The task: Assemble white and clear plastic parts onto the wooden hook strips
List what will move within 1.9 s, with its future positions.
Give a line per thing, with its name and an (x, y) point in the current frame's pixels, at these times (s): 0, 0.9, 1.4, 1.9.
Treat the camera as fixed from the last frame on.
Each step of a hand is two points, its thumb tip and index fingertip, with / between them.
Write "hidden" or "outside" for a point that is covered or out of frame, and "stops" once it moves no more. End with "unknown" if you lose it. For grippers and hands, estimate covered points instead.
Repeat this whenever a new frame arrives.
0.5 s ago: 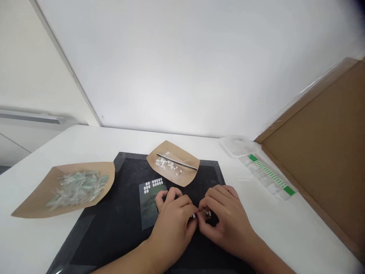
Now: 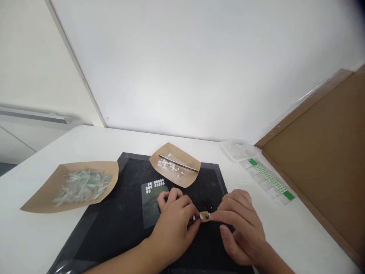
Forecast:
left hand: (198, 217)/(198, 221) (212, 243)/(197, 217) (213, 241)/(197, 215) (210, 234)/(195, 212)
right hand: (222, 222)/(214, 220) (232, 229)/(242, 253) unknown

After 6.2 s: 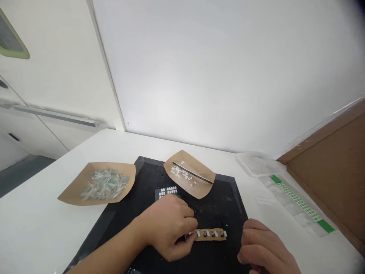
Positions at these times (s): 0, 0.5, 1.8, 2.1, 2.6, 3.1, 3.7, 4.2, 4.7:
small metal hook with white plastic piece: hidden hidden hidden hidden (192, 237) (190, 234) (199, 220) (209, 226) (207, 224)
left hand: (191, 237)/(185, 237) (191, 235)/(188, 235) (193, 243)/(196, 242) (194, 244)/(196, 241) (192, 246)/(193, 242) (191, 242)/(194, 241) (203, 228)/(203, 223) (216, 237)/(209, 228) (212, 232)/(210, 223)

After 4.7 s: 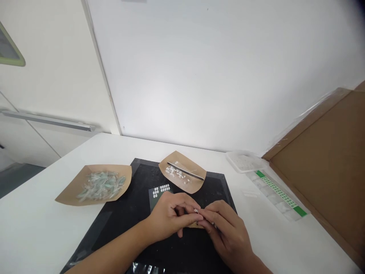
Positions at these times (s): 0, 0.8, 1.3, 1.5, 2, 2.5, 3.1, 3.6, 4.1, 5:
small metal hook with white plastic piece: (197, 212) (206, 221) (205, 221) (205, 222) (207, 223) (204, 217) (203, 189) (203, 194) (201, 198) (197, 206)
brown paper tray of white plastic parts: (182, 172) (182, 172) (182, 172) (182, 172) (182, 172) (182, 172) (183, 173) (185, 188) (187, 187) (185, 184)
left hand: (201, 218)/(200, 212) (201, 225)/(203, 223) (199, 222)/(199, 223) (199, 220)/(202, 221) (202, 222)/(209, 221) (199, 217)/(203, 202) (173, 183)/(172, 186) (183, 208)/(179, 203) (180, 198)/(182, 199) (196, 210)/(198, 204)
right hand: (205, 219)/(198, 212) (208, 220)/(207, 233) (206, 225)/(203, 233) (207, 223)/(204, 229) (211, 221)/(209, 228) (207, 217)/(203, 220) (208, 190)/(203, 189) (210, 196)/(206, 203) unknown

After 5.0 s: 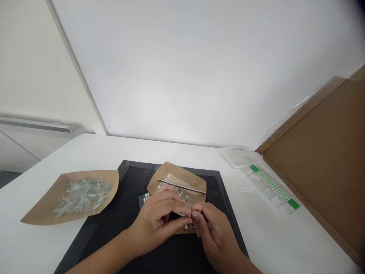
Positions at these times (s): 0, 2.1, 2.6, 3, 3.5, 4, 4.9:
small metal hook with white plastic piece: (191, 215) (198, 246) (188, 218) (191, 215) (190, 211) stops
left hand: (190, 219)/(192, 215) (175, 215)/(184, 209) (183, 221)/(189, 214) (186, 221)/(189, 214) (184, 211)/(187, 207) (185, 210)/(188, 204) (186, 210)/(187, 207)
right hand: (194, 212)/(194, 226) (190, 235)/(207, 248) (188, 217)/(190, 224) (190, 219)/(194, 223) (191, 212)/(187, 215) (191, 211)/(189, 216) (191, 215)/(189, 224)

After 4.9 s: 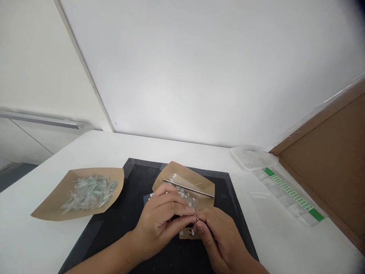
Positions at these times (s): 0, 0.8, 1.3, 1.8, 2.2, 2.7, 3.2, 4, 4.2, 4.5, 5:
small metal hook with white plastic piece: (196, 218) (193, 218) (192, 217) (192, 216) (191, 219) (191, 220) (192, 220) (195, 223) (195, 225) (196, 225) (194, 221)
left hand: (194, 217)/(196, 215) (187, 215)/(196, 218) (186, 213)/(193, 217) (187, 212)/(191, 218) (184, 215)/(189, 220) (187, 221)/(187, 221) (191, 217)/(192, 219) (193, 225)/(194, 222) (194, 231)/(195, 225) (190, 233)/(191, 231) (190, 226)/(194, 220)
right hand: (200, 223)/(197, 233) (198, 219)/(198, 231) (196, 219)/(198, 232) (196, 219)/(198, 230) (195, 220)/(196, 233) (196, 224)/(197, 237) (196, 225)/(193, 235) (197, 222)/(199, 230) (198, 222)/(197, 226) (195, 227)/(193, 226) (200, 219)/(196, 224)

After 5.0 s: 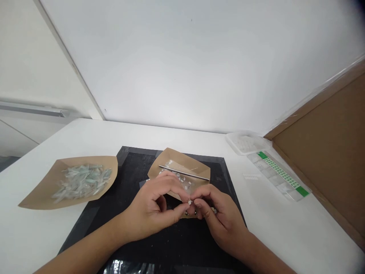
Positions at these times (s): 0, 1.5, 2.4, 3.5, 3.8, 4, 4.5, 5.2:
left hand: (186, 207)/(190, 202) (185, 201)/(190, 202) (183, 200)/(186, 205) (183, 199)/(185, 209) (181, 201)/(181, 211) (182, 200)/(182, 209) (183, 202)/(191, 197) (187, 202)/(191, 196)
right hand: (195, 200)/(192, 205) (191, 207)/(192, 211) (187, 208)/(189, 215) (187, 208)/(188, 212) (188, 209)/(188, 214) (188, 208)/(188, 214) (192, 206)/(190, 208) (195, 200)/(193, 207)

